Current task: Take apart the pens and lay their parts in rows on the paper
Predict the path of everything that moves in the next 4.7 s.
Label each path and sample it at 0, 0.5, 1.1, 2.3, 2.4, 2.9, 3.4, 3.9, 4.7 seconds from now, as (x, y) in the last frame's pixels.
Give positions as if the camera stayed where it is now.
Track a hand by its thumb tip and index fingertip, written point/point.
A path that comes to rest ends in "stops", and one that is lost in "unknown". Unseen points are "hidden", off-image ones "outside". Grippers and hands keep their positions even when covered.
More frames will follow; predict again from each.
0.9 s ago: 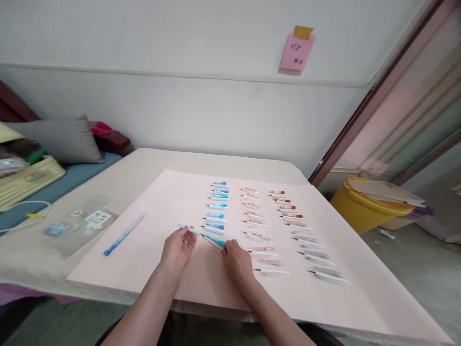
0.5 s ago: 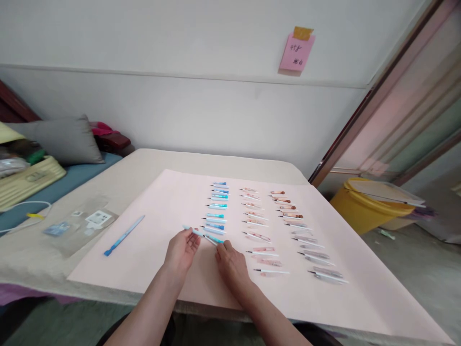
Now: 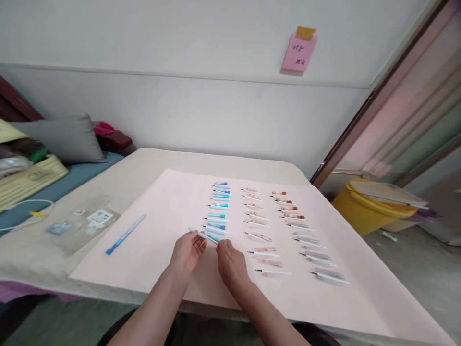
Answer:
left hand: (200, 231)/(198, 231) (196, 231)/(194, 230) (196, 230)/(195, 230) (207, 234)/(206, 233) (207, 234)/(206, 234) (203, 232)/(201, 230) (193, 226)/(191, 224) (189, 228)/(188, 227) (196, 225)/(195, 225)
right hand: (222, 249)/(220, 250) (222, 250)/(217, 249) (219, 251)/(215, 251) (220, 245)/(219, 247) (220, 244)/(219, 246) (228, 239)/(227, 242) (229, 251)/(226, 251) stops

